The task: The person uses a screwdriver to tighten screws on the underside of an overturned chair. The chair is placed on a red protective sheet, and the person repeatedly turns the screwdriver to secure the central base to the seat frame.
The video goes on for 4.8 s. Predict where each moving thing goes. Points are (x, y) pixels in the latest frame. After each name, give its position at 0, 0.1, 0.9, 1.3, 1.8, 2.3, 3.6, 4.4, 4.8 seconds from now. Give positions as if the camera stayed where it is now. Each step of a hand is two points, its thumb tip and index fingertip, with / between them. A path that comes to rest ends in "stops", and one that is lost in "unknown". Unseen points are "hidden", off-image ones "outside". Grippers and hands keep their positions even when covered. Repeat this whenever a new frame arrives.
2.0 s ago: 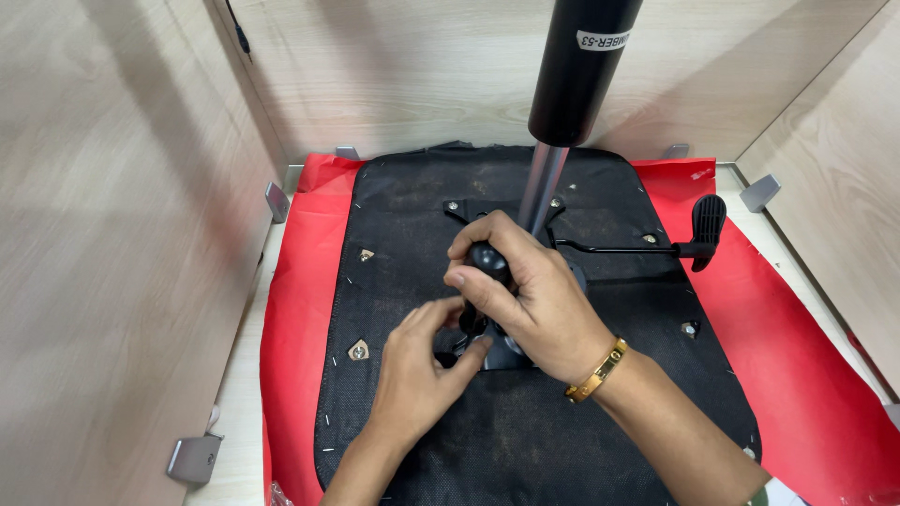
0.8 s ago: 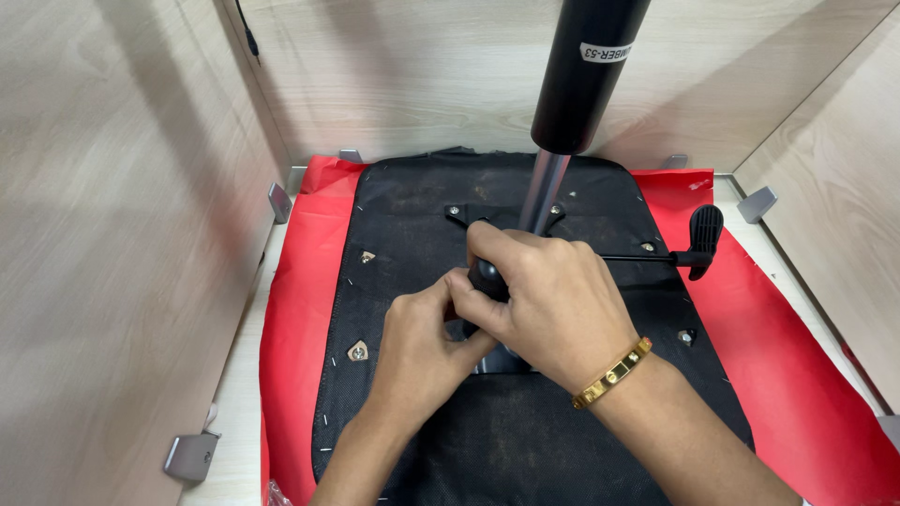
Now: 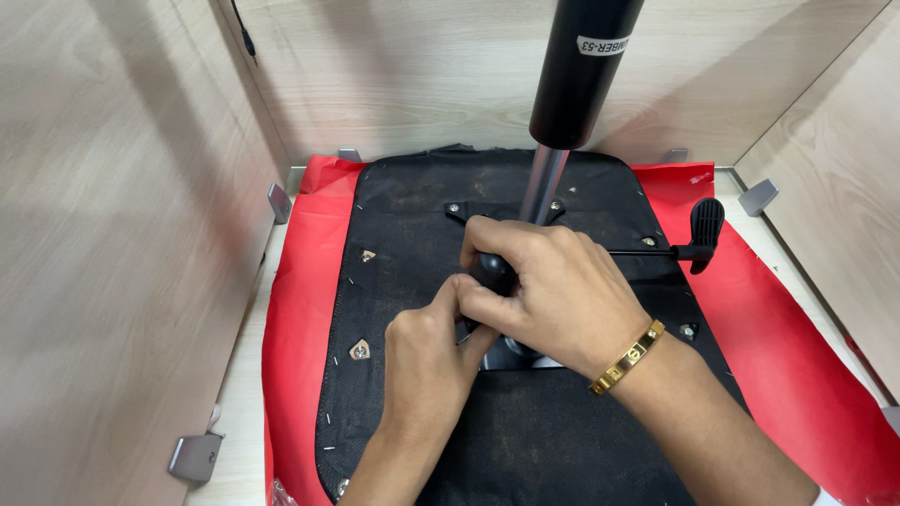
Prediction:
black-handled screwdriver: (488, 280) (490, 278) (492, 281) (498, 283) (482, 282) (499, 288) (491, 274) (484, 265) (477, 261)
left hand: (500, 318)/(474, 297) (500, 315)/(471, 295) (505, 322)/(481, 295) (503, 321)/(479, 297) (495, 304)/(460, 295) (477, 371)/(462, 318) (514, 314)/(501, 250) (500, 301)/(486, 257) (497, 290)/(468, 255)
right hand: (462, 288)/(484, 277) (455, 284)/(489, 266) (461, 299)/(483, 268) (473, 305)/(480, 267) (473, 314)/(482, 245) (495, 312)/(485, 245) (457, 295)/(501, 229) (453, 288)/(486, 227) (451, 287)/(465, 224)

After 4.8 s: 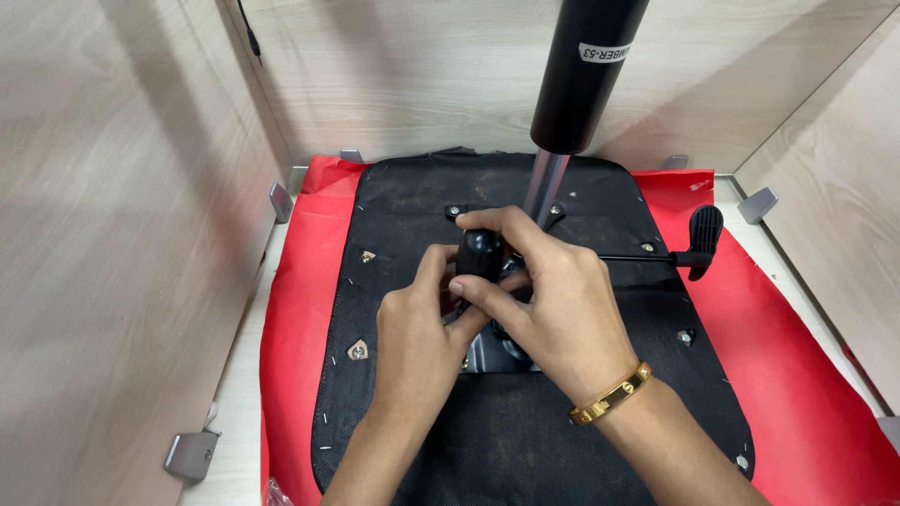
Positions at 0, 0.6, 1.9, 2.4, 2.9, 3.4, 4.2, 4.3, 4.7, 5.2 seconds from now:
black-handled screwdriver: (478, 263) (495, 265) (492, 278) (501, 278) (495, 279) (492, 279) (486, 278) stops
left hand: (497, 291)/(469, 257) (505, 309)/(486, 244) (511, 299)/(461, 275) (505, 323)/(492, 275) (497, 318)/(479, 287) (496, 320)/(477, 290) (487, 321)/(468, 296) (484, 321)/(464, 302) (484, 318)/(459, 301) (492, 310)/(452, 303)
right hand: (452, 288)/(466, 225) (479, 281)/(478, 221) (495, 287)/(466, 229) (467, 283)/(496, 255) (459, 288)/(489, 261) (459, 290)/(488, 263) (450, 296)/(480, 267) (446, 297)/(477, 267) (447, 303)/(466, 269) (460, 303)/(465, 257)

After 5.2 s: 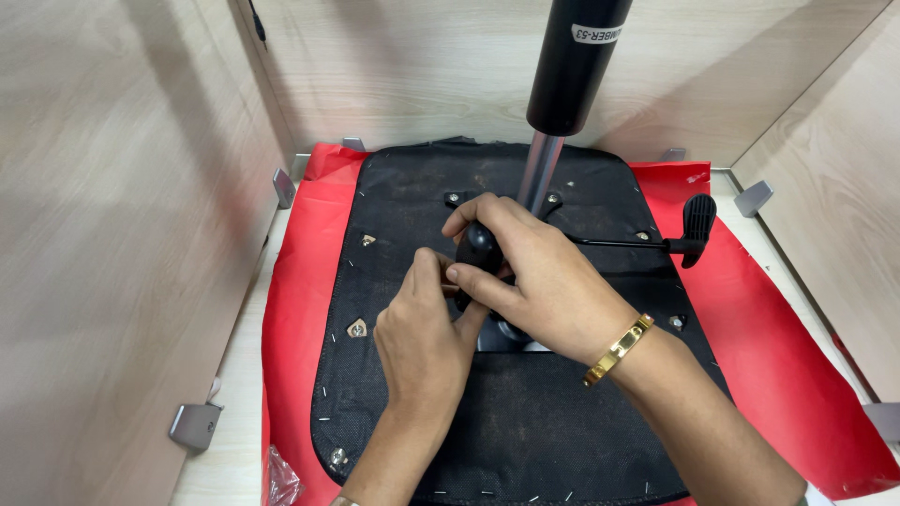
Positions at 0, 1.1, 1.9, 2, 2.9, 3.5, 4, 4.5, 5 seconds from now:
left hand: (488, 289)/(449, 281) (490, 317)/(465, 271) (493, 308)/(481, 288) (489, 312)/(478, 295) (495, 305)/(467, 284) (467, 347)/(456, 329) (462, 344)/(459, 333) stops
right hand: (456, 277)/(462, 234) (463, 266)/(479, 216) (449, 254)/(479, 249) (449, 255)/(479, 248) (449, 268)/(472, 226) (458, 268)/(488, 214) (453, 265)/(476, 218) (458, 290)/(454, 253) (450, 248)/(493, 243)

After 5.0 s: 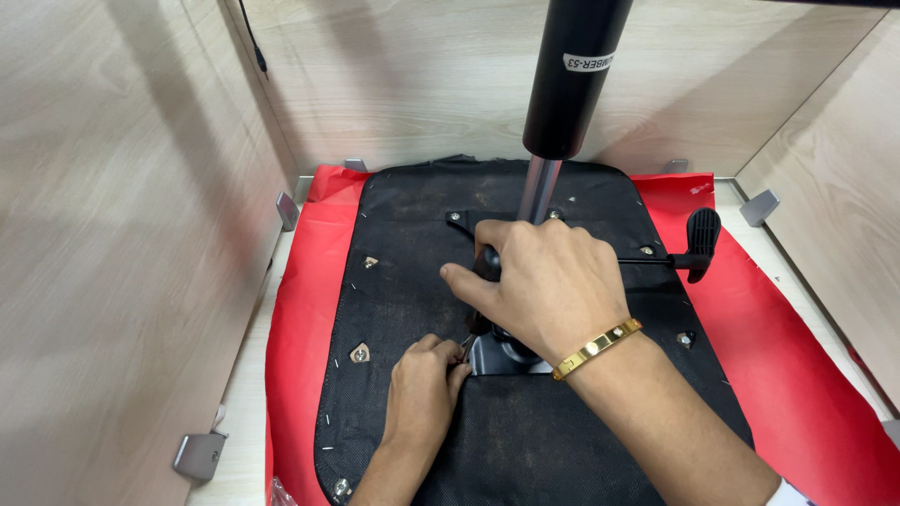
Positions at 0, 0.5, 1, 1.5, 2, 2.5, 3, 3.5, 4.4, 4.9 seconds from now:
black-handled screwdriver: (485, 274) (485, 284) (496, 280) (491, 284) (491, 286) (504, 268) (486, 276) (476, 283) (480, 286) (476, 291)
left hand: (468, 369)/(460, 360) (511, 363)/(479, 316) (528, 308)/(523, 305) (520, 300)/(516, 299) (515, 293)/(502, 266) (525, 282)/(511, 277) (517, 291)/(511, 313) (494, 281)/(499, 309) (522, 309)/(511, 327) (509, 303)/(508, 327)
right hand: (447, 274)/(491, 268) (459, 295)/(481, 276) (464, 290)/(487, 275) (465, 302)/(485, 286) (466, 302)/(481, 282) (466, 273)/(514, 262) (455, 301)/(480, 261) (445, 301)/(476, 260) (440, 309)/(482, 281) (429, 319)/(473, 285)

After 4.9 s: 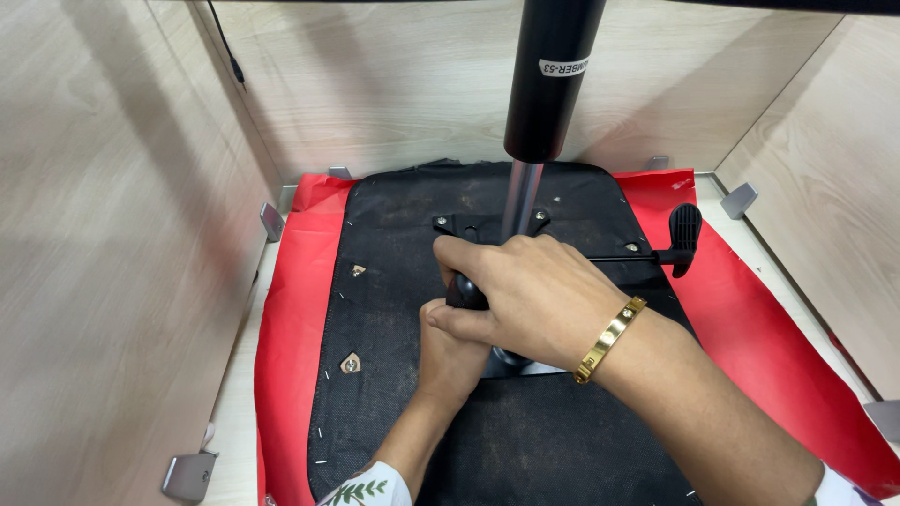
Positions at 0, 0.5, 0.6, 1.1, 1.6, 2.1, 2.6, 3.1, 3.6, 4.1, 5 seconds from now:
black-handled screwdriver: (464, 294) (448, 304) (455, 299) (481, 281) (484, 282) (468, 290) (470, 292) (467, 297) (471, 300) (486, 277) (466, 268)
left hand: (498, 305)/(497, 329) (477, 300)/(482, 327) (480, 298)/(480, 333) (456, 370)/(448, 349) (458, 369)/(451, 357) (460, 371)/(452, 359) (460, 372)/(452, 361) (462, 373)/(454, 363) (479, 354)/(457, 315) (491, 314)/(473, 255) (500, 301)/(494, 234)
right hand: (417, 324)/(460, 288) (425, 333)/(445, 295) (409, 326)/(456, 289) (459, 292)/(483, 254) (445, 282)/(491, 266) (439, 307)/(461, 277) (440, 312)/(459, 285) (441, 320)/(457, 294) (456, 336)/(458, 298) (451, 267)/(474, 252) (434, 277)/(466, 235)

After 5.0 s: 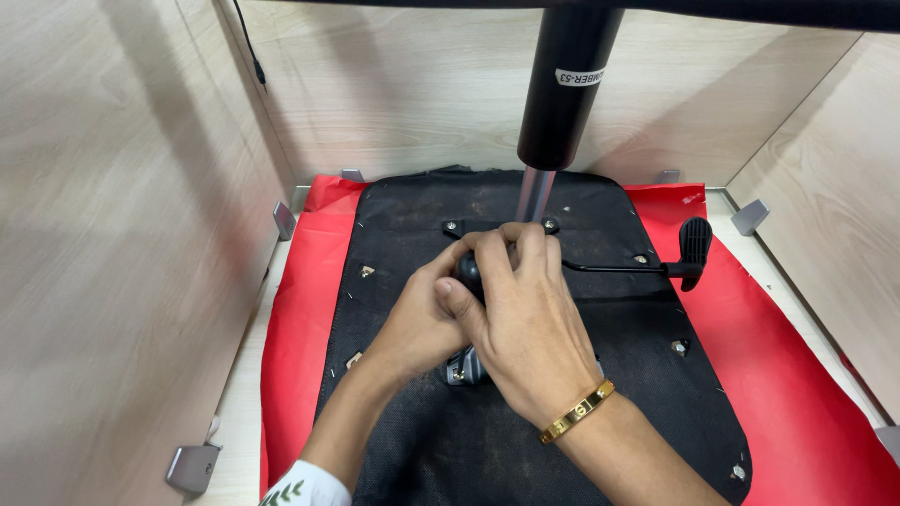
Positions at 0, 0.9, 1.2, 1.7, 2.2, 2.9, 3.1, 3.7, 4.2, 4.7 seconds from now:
black-handled screwdriver: (470, 275) (454, 272) (449, 277) (454, 290) (452, 288) (449, 285) (453, 293) (448, 287) (443, 289) (450, 295)
left hand: (503, 310)/(499, 242) (503, 275)/(485, 245) (484, 271)/(460, 241) (491, 292)/(458, 273) (501, 288)/(484, 269) (490, 279)/(470, 272) (488, 281)/(465, 279) (486, 313)/(483, 288) (487, 295)/(480, 283) (477, 304)/(459, 297)
right hand: (437, 284)/(471, 242) (419, 276)/(447, 246) (422, 287)/(438, 259) (412, 299)/(435, 264) (421, 307)/(426, 256) (423, 303)/(425, 255) (420, 301)/(432, 273) (414, 301)/(422, 251) (408, 312)/(411, 262) (426, 305)/(416, 274)

